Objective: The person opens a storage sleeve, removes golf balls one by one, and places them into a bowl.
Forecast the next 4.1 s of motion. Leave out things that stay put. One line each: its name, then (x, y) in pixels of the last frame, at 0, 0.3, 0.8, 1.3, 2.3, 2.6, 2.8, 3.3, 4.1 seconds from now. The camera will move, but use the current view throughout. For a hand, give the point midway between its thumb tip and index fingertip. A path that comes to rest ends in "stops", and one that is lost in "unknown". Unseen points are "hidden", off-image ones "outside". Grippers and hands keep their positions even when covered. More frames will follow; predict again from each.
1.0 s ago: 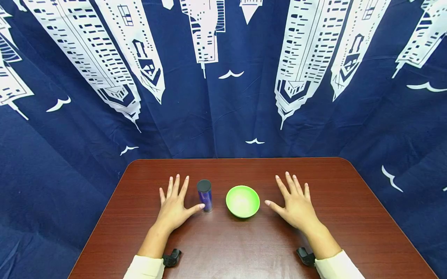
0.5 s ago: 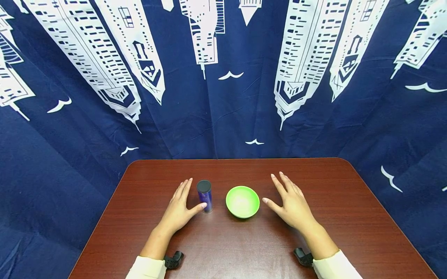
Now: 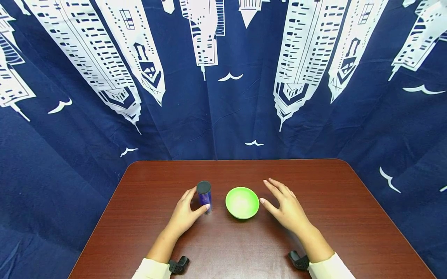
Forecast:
clear plastic storage sleeve: (205, 198) (205, 198) (208, 200) (214, 199) (223, 204) (225, 206) stops
black sleeve cap: (203, 187) (203, 187) (209, 187) (222, 190) (237, 198) (240, 202) (241, 204) stops
blue golf ball: (204, 195) (204, 195) (208, 196) (217, 197) (230, 201) (231, 203) (232, 205) stops
blue golf ball: (205, 201) (206, 202) (208, 202) (211, 202) (221, 205) (222, 206) stops
left hand: (209, 195) (211, 198) (215, 197) (222, 198) (231, 204) stops
right hand: (267, 191) (262, 194) (258, 196) (251, 196) (242, 200) (242, 203) (243, 204) stops

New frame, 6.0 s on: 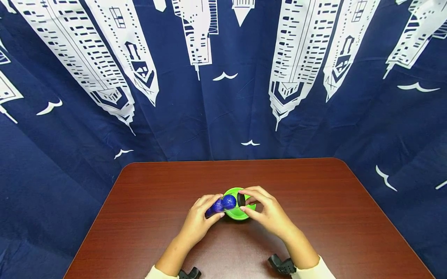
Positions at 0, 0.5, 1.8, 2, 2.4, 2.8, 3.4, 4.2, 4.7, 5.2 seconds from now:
clear plastic storage sleeve: (221, 205) (217, 202) (209, 197) (209, 197) (209, 197) (208, 197) (209, 197) (211, 196) (216, 197) (220, 199)
black sleeve cap: (242, 200) (251, 195) (265, 198) (265, 201) stops
blue golf ball: (229, 201) (225, 198) (215, 191) (215, 191) (214, 191) (214, 191) (216, 192) (218, 192) (223, 195) (227, 199)
blue golf ball: (219, 205) (215, 203) (206, 199) (206, 199) (206, 198) (206, 199) (207, 199) (209, 198) (213, 198) (217, 201)
blue golf ball: (210, 212) (206, 210) (199, 205) (198, 205) (198, 204) (198, 206) (198, 205) (200, 204) (205, 203) (205, 199)
left hand: (228, 205) (224, 202) (216, 196) (216, 196) (216, 197) (215, 197) (216, 197) (217, 195) (222, 197) (225, 200)
right hand: (245, 201) (254, 196) (268, 197) (267, 200) (266, 202) (266, 201) (266, 192) (260, 190) (253, 194) (247, 199)

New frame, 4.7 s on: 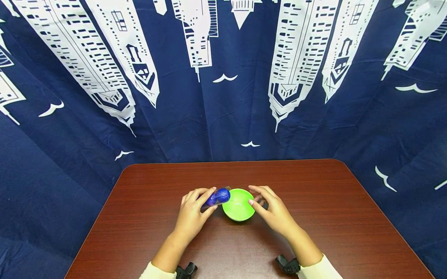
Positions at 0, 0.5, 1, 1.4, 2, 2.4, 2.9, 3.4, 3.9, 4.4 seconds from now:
blue golf ball: (223, 195) (227, 200) (230, 202) (231, 203) (237, 205) (238, 203) (238, 202) (242, 195) (242, 197) (238, 202)
blue golf ball: (213, 199) (217, 202) (218, 200) (218, 200) (225, 203) (225, 203) (222, 202) (214, 200) (211, 198) (210, 196)
blue golf ball: (205, 204) (206, 199) (208, 199) (210, 199) (213, 199) (212, 200) (208, 200) (206, 202) (203, 205) (202, 204)
right hand: (253, 195) (247, 200) (243, 203) (243, 204) (242, 205) (243, 204) (244, 202) (247, 195) (246, 197) (241, 203)

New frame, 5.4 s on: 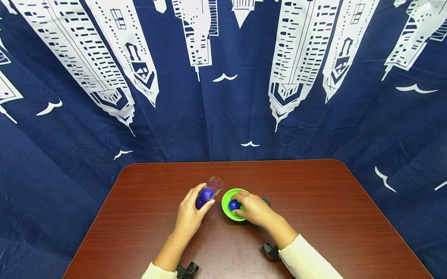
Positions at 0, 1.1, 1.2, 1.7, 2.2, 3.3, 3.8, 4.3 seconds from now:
clear plastic storage sleeve: (209, 193) (208, 193) (207, 193) (207, 193) (211, 196) (217, 200) stops
blue golf ball: (207, 195) (205, 195) (205, 195) (203, 195) (206, 197) (211, 200) (218, 201) (231, 203)
blue golf ball: (200, 203) (198, 203) (198, 203) (197, 202) (199, 203) hidden (206, 198) (218, 202)
left hand: (215, 192) (213, 191) (213, 191) (213, 193) (216, 195) (222, 200) stops
right hand: (237, 206) (238, 202) (239, 200) (244, 195) (242, 197) (238, 203) stops

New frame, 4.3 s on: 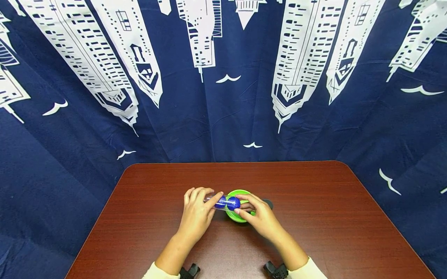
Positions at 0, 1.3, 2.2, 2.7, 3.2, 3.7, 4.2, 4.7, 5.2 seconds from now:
clear plastic storage sleeve: (220, 202) (219, 201) (215, 195) stops
blue golf ball: (233, 204) (234, 202) (238, 195) (235, 199) (233, 203) (233, 206) stops
blue golf ball: (221, 203) (220, 202) (209, 201) (202, 201) (201, 200) (203, 202) stops
left hand: (223, 201) (222, 201) (220, 195) (218, 194) (217, 194) (218, 195) stops
right hand: (239, 204) (239, 202) (244, 196) (240, 200) (237, 204) (237, 207) (238, 206) stops

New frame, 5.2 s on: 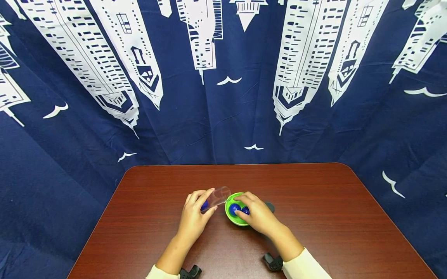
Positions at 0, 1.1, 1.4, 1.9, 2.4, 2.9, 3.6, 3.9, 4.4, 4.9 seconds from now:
blue golf ball: (205, 205) (202, 199) (204, 199) (206, 198) (207, 198) (211, 196) (232, 203) (234, 203) (236, 202) (239, 197)
right hand: (239, 206) (242, 200) (241, 200) (240, 202) (239, 203) (239, 204) (239, 203) (240, 204) (240, 202) (245, 198)

